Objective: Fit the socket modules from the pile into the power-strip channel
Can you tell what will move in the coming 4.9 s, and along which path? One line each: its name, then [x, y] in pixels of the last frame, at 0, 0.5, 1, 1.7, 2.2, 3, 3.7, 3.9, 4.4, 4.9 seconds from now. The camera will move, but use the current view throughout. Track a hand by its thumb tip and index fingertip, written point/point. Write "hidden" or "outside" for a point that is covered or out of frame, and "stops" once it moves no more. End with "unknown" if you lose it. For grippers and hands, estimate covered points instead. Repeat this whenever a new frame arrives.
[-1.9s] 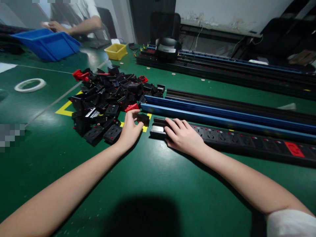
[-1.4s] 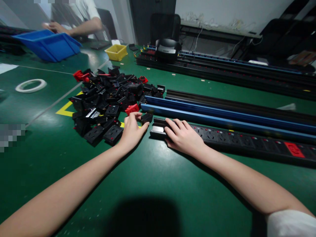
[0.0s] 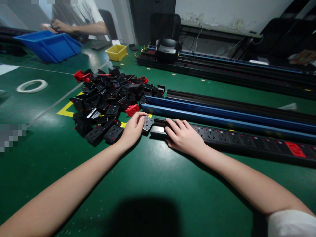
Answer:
black socket module: [147, 124] [148, 124] [154, 126] [166, 127] [168, 126] [171, 125] hidden hidden hidden hidden
left hand: [145, 116]/[148, 115] [145, 115]/[149, 115] [148, 118]/[147, 120] [163, 127]/[157, 134] [150, 116]/[151, 124] [147, 114]/[148, 121] [149, 117]/[149, 123] [149, 118]/[149, 125] [121, 105]/[109, 98] [124, 108]/[109, 99]
right hand: [168, 137]/[166, 129] [168, 137]/[168, 118] [168, 138]/[168, 118] [168, 138]/[169, 114] [168, 138]/[159, 122] [167, 138]/[156, 127] [167, 138]/[161, 129] stops

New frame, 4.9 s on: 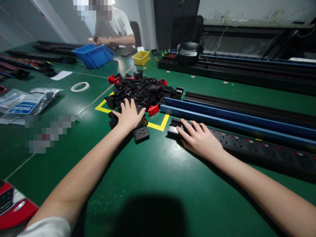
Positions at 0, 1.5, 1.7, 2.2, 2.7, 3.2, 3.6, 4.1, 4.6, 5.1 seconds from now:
black socket module: [141, 134] [141, 134] [141, 134] [150, 134] [159, 128] [158, 131] [163, 129] [165, 126] [167, 126] [169, 127]
left hand: [145, 108]/[133, 99] [145, 115]/[140, 107] [144, 146]/[150, 125] [149, 138]/[148, 128] [160, 130]/[156, 118] [155, 136]/[159, 118] [165, 130]/[158, 120] [166, 128]/[161, 117] [167, 129]/[163, 112] [166, 130]/[165, 116]

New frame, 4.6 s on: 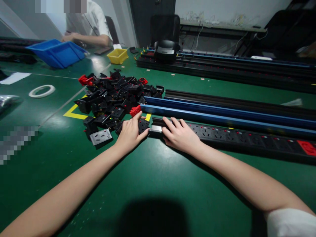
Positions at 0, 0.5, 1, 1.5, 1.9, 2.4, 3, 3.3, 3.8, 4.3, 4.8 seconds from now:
black socket module: [143, 126] [144, 127] [145, 120] [144, 122] [144, 122] [147, 121] [151, 122] [151, 122] [151, 121] [160, 124] hidden
left hand: [148, 129]/[143, 112] [147, 130]/[146, 116] [142, 114]/[145, 112] [141, 113]/[144, 112] [141, 114]/[144, 113] [144, 115]/[147, 113] [150, 119]/[150, 114] [151, 120]/[147, 120] [152, 120]/[143, 124] [154, 121]/[151, 125] [146, 115]/[146, 119]
right hand: [165, 136]/[164, 130] [165, 137]/[164, 129] [160, 137]/[168, 119] [154, 135]/[164, 116] [159, 135]/[164, 119] [160, 135]/[164, 118] [160, 134]/[164, 116] [160, 134]/[164, 116] [160, 134]/[164, 116] [161, 134]/[160, 115] [162, 134]/[152, 118]

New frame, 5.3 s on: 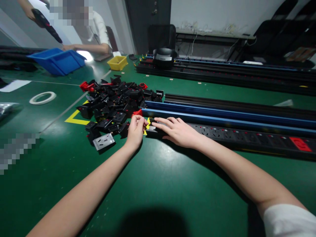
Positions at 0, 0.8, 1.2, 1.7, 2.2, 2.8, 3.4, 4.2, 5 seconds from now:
black socket module: [124, 130] [124, 130] [124, 130] [124, 130] [124, 129] [124, 129] [132, 128] [139, 119] [145, 124]
left hand: [144, 117]/[143, 120] [146, 118]/[145, 122] [146, 119]/[145, 123] [147, 122]/[146, 124] [137, 124]/[135, 120] [122, 138]/[130, 124] [132, 137]/[136, 122] [139, 115]/[145, 115] [141, 116]/[145, 118]
right hand: [164, 137]/[153, 124] [163, 137]/[160, 130] [163, 137]/[159, 131] [163, 137]/[159, 131] [163, 137]/[159, 131] [163, 137]/[159, 131] [163, 136]/[159, 130] [163, 136]/[157, 126] [163, 136]/[158, 120]

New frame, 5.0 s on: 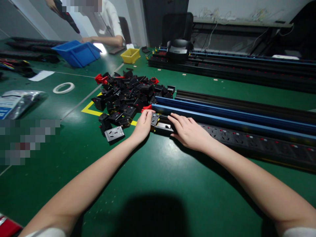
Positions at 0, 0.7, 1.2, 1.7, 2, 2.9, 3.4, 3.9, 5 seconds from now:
black socket module: [155, 120] [158, 121] [158, 122] [161, 121] [162, 121] [168, 124] [172, 120] hidden hidden
left hand: [151, 111]/[155, 114] [155, 115]/[159, 111] [156, 115]/[158, 110] [162, 120]/[158, 117] [163, 120]/[157, 124] [161, 123]/[165, 123] [149, 113]/[150, 116] [151, 114]/[152, 118] [117, 96]/[113, 94]
right hand: [172, 134]/[168, 117] [171, 134]/[171, 115] [171, 134]/[171, 115] [171, 134]/[171, 115] [171, 134]/[171, 115] [171, 134]/[170, 115] [173, 138]/[159, 125] [172, 136]/[164, 127] [171, 135]/[172, 131]

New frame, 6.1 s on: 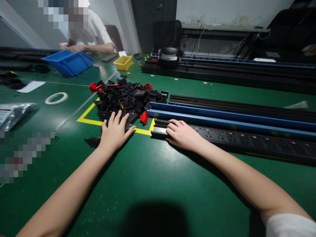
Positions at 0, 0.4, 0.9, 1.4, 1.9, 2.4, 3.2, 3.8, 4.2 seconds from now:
left hand: [134, 127]/[129, 114] [136, 119]/[134, 109] [137, 119]/[135, 109] [140, 119]/[139, 110] [141, 123]/[137, 115] [140, 123]/[138, 111] [152, 126]/[147, 117] [148, 118]/[145, 110] [142, 115]/[144, 111]
right hand: [167, 138]/[168, 134] [167, 138]/[168, 133] [167, 139]/[168, 133] [167, 139]/[168, 133] [167, 138]/[168, 133] [167, 138]/[168, 133] [168, 138]/[167, 124] stops

